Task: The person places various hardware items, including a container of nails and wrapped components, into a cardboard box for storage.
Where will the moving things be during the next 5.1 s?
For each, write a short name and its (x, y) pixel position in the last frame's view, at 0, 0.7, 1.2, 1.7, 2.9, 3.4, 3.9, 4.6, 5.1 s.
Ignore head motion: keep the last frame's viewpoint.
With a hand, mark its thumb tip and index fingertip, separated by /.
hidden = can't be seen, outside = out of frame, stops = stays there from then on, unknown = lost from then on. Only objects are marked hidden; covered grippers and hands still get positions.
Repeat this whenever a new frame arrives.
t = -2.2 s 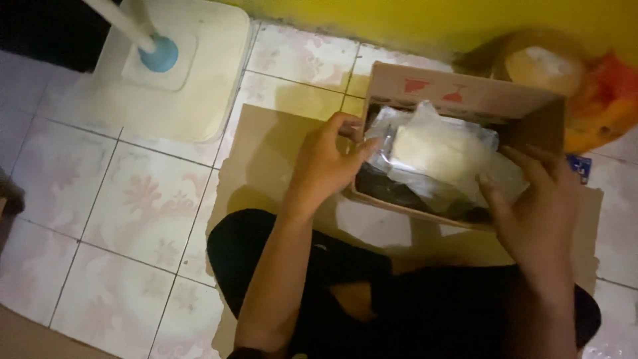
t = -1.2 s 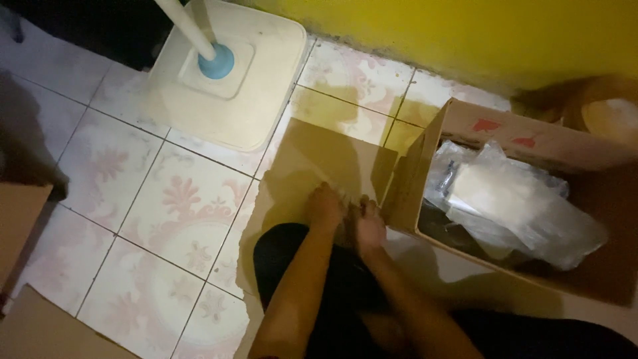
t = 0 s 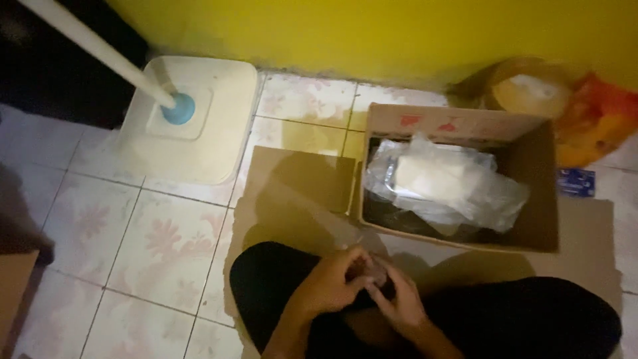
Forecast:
small clear plastic bag: (371, 269) (465, 199) (444, 176) (446, 174) hidden hidden hidden hidden hidden
bunch of translucent plastic bags: (445, 185) (445, 185) (439, 180) (441, 180) (429, 185) (430, 180) (427, 183) (426, 190) (424, 179)
left hand: (368, 279)/(368, 269) (430, 204)/(436, 190) (430, 180)/(423, 155) (429, 180)/(427, 155) (414, 179)/(418, 156) (413, 181)/(407, 157) (420, 189)/(389, 162) (414, 191)/(392, 173) (426, 177)/(394, 164)
right hand: (368, 283)/(371, 256) (496, 212)/(508, 198) (460, 192)/(467, 161) (466, 187)/(464, 141) (449, 188)/(447, 163) (451, 185)/(459, 158) (446, 189)/(475, 161) (443, 198)/(456, 178) (441, 181)/(468, 153)

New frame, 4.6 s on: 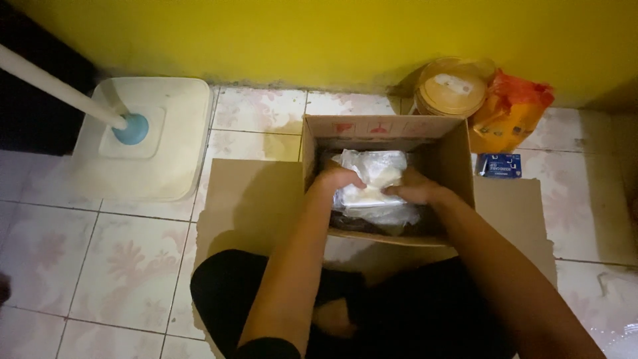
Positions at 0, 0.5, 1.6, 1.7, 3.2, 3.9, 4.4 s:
open cardboard box: (387, 179) (387, 179) (387, 179) (387, 179) (387, 179) (390, 186) (392, 216)
white plastic container of nails: (373, 182) (372, 179) (373, 181) (374, 182) (381, 178) (393, 204) (393, 204)
left hand: (361, 188)/(342, 174) (371, 174)/(345, 165) (363, 164)/(353, 175) (365, 166)/(353, 173) (380, 159)/(361, 158) (369, 254)/(377, 242) (382, 274)/(377, 286)
right hand: (382, 191)/(396, 172) (381, 176)/(406, 148) (385, 164)/(390, 173) (380, 167)/(381, 176) (387, 163)/(419, 157) (421, 254)/(426, 235) (432, 279)/(434, 267)

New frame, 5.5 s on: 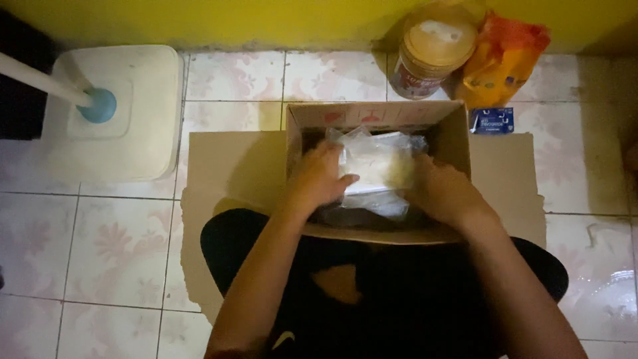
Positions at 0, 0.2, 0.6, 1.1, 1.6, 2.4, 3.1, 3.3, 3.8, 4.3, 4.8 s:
left hand: (354, 182)/(345, 153) (363, 179)/(349, 142) (355, 159)/(345, 133) (367, 182)/(371, 149) (367, 194)/(367, 147) (357, 173)/(343, 146) (371, 186)/(365, 141) (364, 187)/(370, 148) (357, 177)/(367, 146) (357, 158)/(367, 147) (354, 164)/(364, 145)
right hand: (407, 197)/(415, 161) (397, 186)/(404, 155) (399, 169)/(401, 141) (397, 178)/(409, 141) (388, 192)/(387, 153) (397, 170)/(398, 150) (409, 200)/(394, 194) (391, 202)/(385, 203) (373, 209)/(370, 207) (380, 216)/(380, 216) (363, 219)/(375, 217)

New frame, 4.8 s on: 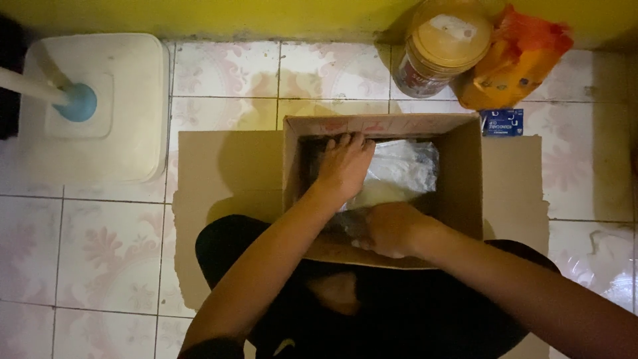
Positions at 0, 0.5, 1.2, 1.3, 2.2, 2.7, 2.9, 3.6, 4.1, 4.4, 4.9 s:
bunch of translucent plastic bags: (387, 177) (378, 188) (381, 184) stops
left hand: (356, 172)/(368, 152) (359, 180)/(371, 138) (368, 173)/(357, 155) (370, 171)/(359, 154) (364, 179)/(356, 152) (365, 152)/(363, 145) (376, 169)/(368, 144) (364, 145)/(361, 140) (357, 157)/(360, 139) (346, 159)/(349, 152) (350, 166)/(350, 160)
right hand: (366, 237)/(379, 232) (401, 174)/(396, 151) (419, 158)/(423, 159) (414, 157)/(417, 158) (404, 151)/(393, 144) (411, 144)/(414, 135) (415, 149)/(412, 127) (409, 189)/(404, 165) (401, 192)/(393, 184) (414, 160)/(410, 152) (435, 153)/(432, 141)

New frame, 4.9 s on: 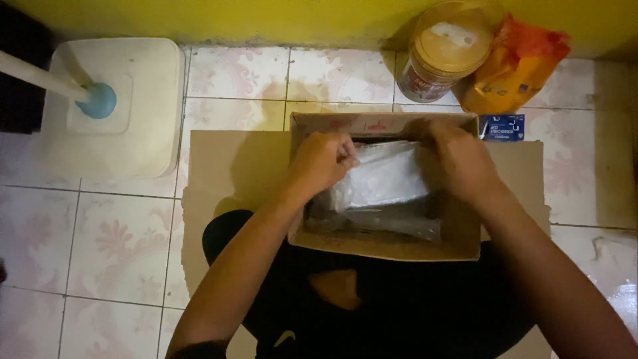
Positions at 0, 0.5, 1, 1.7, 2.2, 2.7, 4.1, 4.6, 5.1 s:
bunch of translucent plastic bags: (383, 178) (388, 176) (379, 177) (381, 186) (378, 189) (379, 186) (397, 203) (386, 220) (381, 211)
left hand: (352, 163)/(352, 157) (338, 168)/(344, 157) (333, 162)/(337, 155) (372, 159)/(367, 151) (347, 180)/(348, 165) (362, 155)/(352, 131) (351, 186)/(358, 175) (353, 221)/(355, 212) (358, 203)/(352, 191)
right hand: (433, 152)/(431, 141) (438, 150)/(432, 137) (436, 151)/(428, 141) (409, 167)/(409, 165) (419, 171)/(415, 163) (431, 161)/(430, 151) (444, 196)/(438, 186) (431, 226)/(433, 225) (396, 200)/(417, 212)

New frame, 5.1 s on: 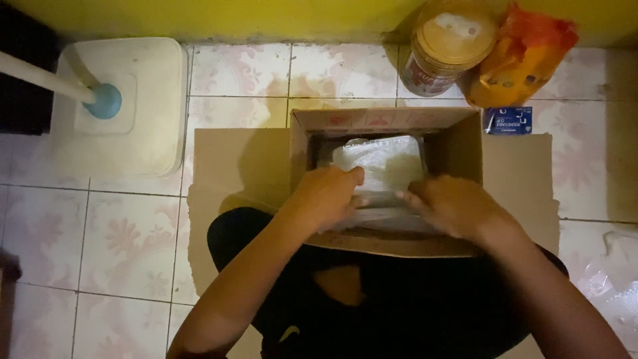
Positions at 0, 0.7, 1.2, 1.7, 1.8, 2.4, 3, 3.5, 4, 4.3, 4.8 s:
bunch of translucent plastic bags: (384, 207) (383, 192) (380, 190) (379, 194) (380, 196) (383, 218) (384, 203) (383, 200) (382, 190) (382, 187) (382, 215)
left hand: (360, 199)/(354, 188) (350, 177)/(345, 179) (353, 168)/(353, 163) (348, 171)/(348, 165) (348, 176)/(357, 160) (342, 219)/(345, 213) (357, 203)/(349, 202) (358, 161)/(353, 151) (354, 167)/(355, 144) (353, 169)/(355, 157) (345, 210)/(340, 208)
right hand: (399, 196)/(420, 208) (420, 176)/(405, 166) (410, 195)/(406, 188) (424, 206)/(415, 199) (423, 206)/(414, 199) (415, 220)/(426, 220) (400, 177)/(412, 161) (415, 197)/(420, 184) (403, 170)/(405, 155) (400, 176)/(405, 161) (407, 220)/(412, 216)

